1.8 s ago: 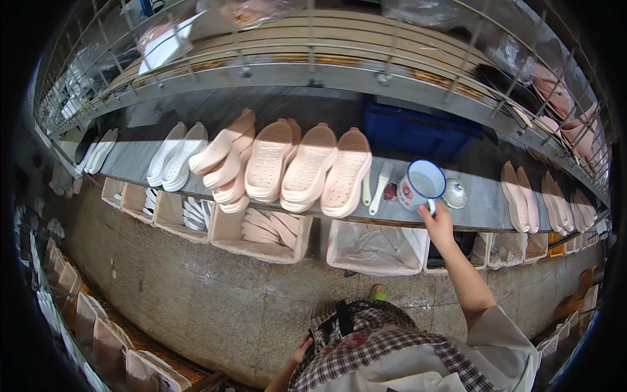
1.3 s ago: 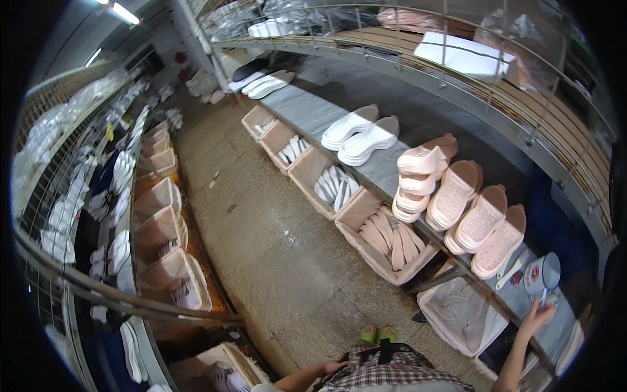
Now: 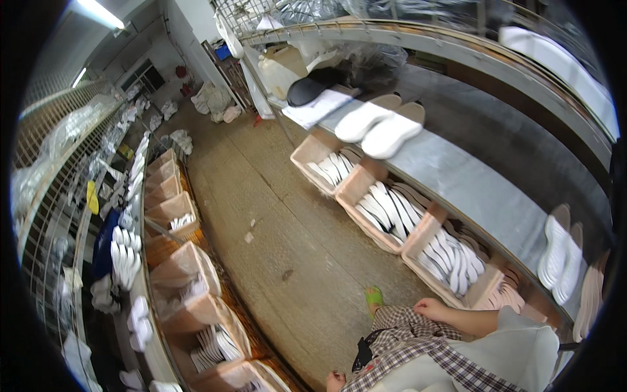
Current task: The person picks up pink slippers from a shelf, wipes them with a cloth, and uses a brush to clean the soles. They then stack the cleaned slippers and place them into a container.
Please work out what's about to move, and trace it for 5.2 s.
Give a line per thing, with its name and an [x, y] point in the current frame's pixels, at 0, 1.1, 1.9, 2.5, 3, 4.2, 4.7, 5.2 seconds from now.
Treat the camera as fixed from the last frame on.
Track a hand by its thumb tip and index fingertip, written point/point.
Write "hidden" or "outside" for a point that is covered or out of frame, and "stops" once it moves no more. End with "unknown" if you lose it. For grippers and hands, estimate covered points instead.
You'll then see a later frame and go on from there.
left hand: [344, 371]/[339, 371] [308, 104]/[312, 97] [305, 103]/[307, 96] [303, 101]/[303, 94] [346, 257]/[360, 253] outside unknown
right hand: [414, 310]/[414, 309] [316, 132]/[316, 134] [313, 170]/[313, 177] [318, 239]/[319, 238] [347, 314]/[348, 315] unknown

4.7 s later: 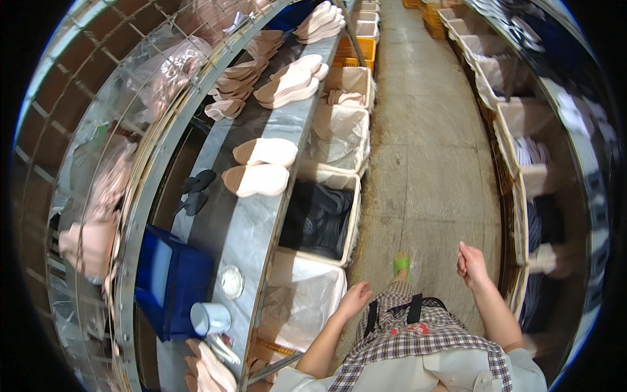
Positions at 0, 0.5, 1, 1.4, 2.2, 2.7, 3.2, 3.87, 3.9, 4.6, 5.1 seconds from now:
stack of pink slipper soles: [232, 88] [232, 88] [232, 88] [232, 88] [229, 85] [242, 73] [341, 40] [404, 44] [407, 45] [405, 51] [407, 55]
left hand: [370, 295]/[367, 285] [384, 153]/[380, 144] [357, 90]/[348, 84] [260, 61]/[250, 65] [232, 85]/[237, 93] [252, 76]/[254, 80] [355, 39]/[356, 50] [395, 38]/[396, 44] [399, 39]/[399, 46] [392, 48]/[397, 54] [394, 50]/[401, 58]
right hand: [462, 244]/[461, 255] [448, 154]/[447, 153] [426, 91]/[425, 90] [421, 94]/[420, 95] [420, 96]/[419, 96] [414, 92]/[414, 92] [363, 42]/[354, 53] [414, 46]/[408, 54] [416, 47]/[410, 54] [415, 48]/[410, 58] [417, 52]/[411, 61]

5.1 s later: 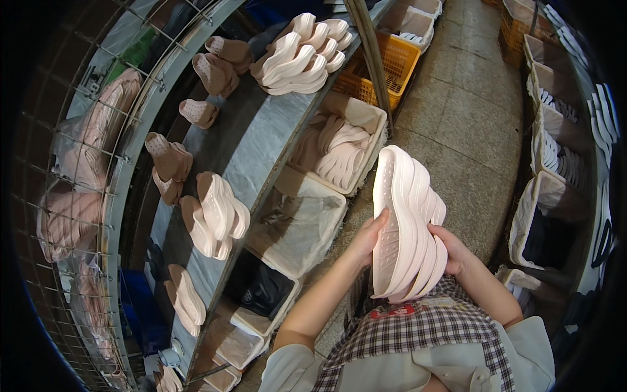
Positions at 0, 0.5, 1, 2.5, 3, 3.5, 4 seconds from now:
stack of pink slipper soles: [408, 223] [406, 228] [402, 235] [396, 226] [394, 223] [374, 202] [372, 198]
left hand: [385, 209]/[399, 213] [382, 210]/[397, 212] [382, 215]/[395, 214] [371, 206]/[386, 210] [366, 201]/[383, 206] [366, 183]/[373, 172] [366, 189]/[372, 176]
right hand: [429, 225]/[410, 231] [435, 225]/[411, 230] [431, 227]/[406, 240] [422, 223]/[398, 238] [426, 213]/[399, 225] [427, 199]/[418, 179] [410, 229]/[418, 184]

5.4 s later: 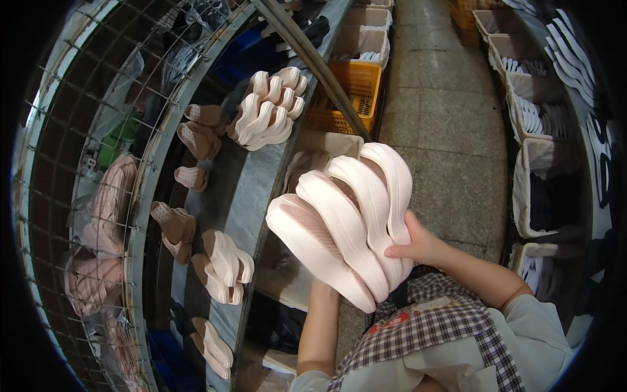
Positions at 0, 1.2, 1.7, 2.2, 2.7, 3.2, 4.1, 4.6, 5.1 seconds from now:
stack of pink slipper soles: [345, 223] [346, 216] [344, 221] [364, 237] [361, 237] [357, 237] [351, 240] [349, 240] [347, 248]
left hand: [336, 230]/[339, 216] [328, 236]/[326, 217] [332, 246]/[335, 233] [322, 250]/[339, 232] [317, 249]/[336, 231] [312, 251]/[334, 233] [317, 265]/[336, 243] [314, 264]/[331, 246] [325, 276]/[334, 248]
right hand: [386, 252]/[388, 207] [384, 246]/[381, 206] [387, 242]/[381, 190] [400, 204]/[377, 184] [404, 204]/[382, 188] [404, 195]/[385, 190] [414, 234]/[382, 205] [414, 232]/[382, 202] [407, 258]/[389, 222]

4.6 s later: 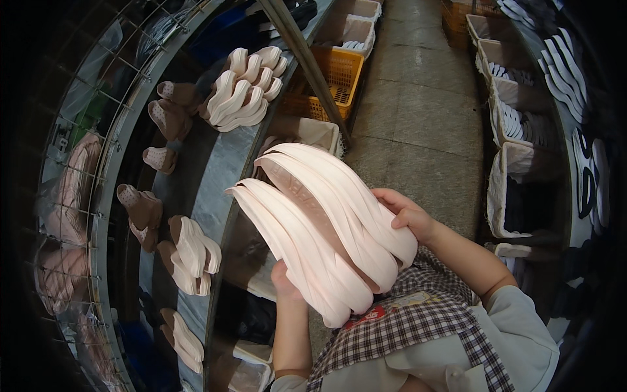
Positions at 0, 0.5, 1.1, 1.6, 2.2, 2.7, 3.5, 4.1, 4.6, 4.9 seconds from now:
stack of pink slipper soles: [323, 232] [320, 241] [303, 245] [319, 241] [312, 243] [310, 251] [324, 254] [359, 266] [368, 293] [304, 282]
single pink slipper sole: [188, 245] [188, 245] [188, 245] [188, 245] [188, 245] [188, 245] [180, 247] [339, 275] hidden hidden
left hand: [284, 256]/[303, 237] [296, 269]/[305, 239] [279, 260]/[296, 230] [259, 261]/[290, 230] [262, 248]/[282, 221] [285, 247]/[266, 228] [193, 276]/[171, 271] [324, 254]/[296, 211] [323, 294]/[337, 279] [269, 309]/[269, 300]
right hand: [393, 227]/[360, 194] [385, 254]/[366, 215] [356, 252]/[336, 213] [367, 226]/[338, 214] [364, 228]/[336, 223] [343, 236]/[325, 227] [331, 233]/[321, 230] [356, 239]/[353, 247] [359, 274]/[360, 285] [345, 227]/[345, 225]

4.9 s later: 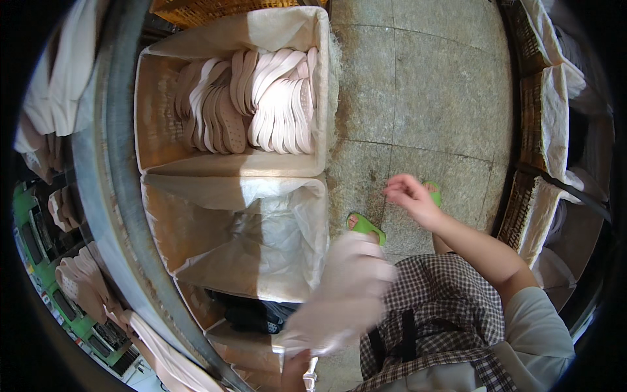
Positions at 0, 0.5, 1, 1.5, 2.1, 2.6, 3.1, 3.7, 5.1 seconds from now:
stack of pink slipper soles: [341, 292] [278, 222] [292, 212] [292, 211] [287, 207] stops
left hand: [310, 350]/[302, 330] [283, 240]/[268, 236] [307, 228]/[289, 216] [318, 212]/[305, 198] [248, 97]/[233, 98] [260, 94]/[249, 102] [253, 103]/[234, 100] [341, 387]/[327, 390] [100, 282]/[108, 271]
right hand: [392, 200]/[388, 191] [446, 258]/[446, 257] [438, 257]/[440, 255] [430, 254]/[433, 249] [297, 152]/[297, 142] [297, 157]/[299, 150] [294, 159]/[294, 151] [455, 243]/[455, 238] [449, 270]/[450, 262]

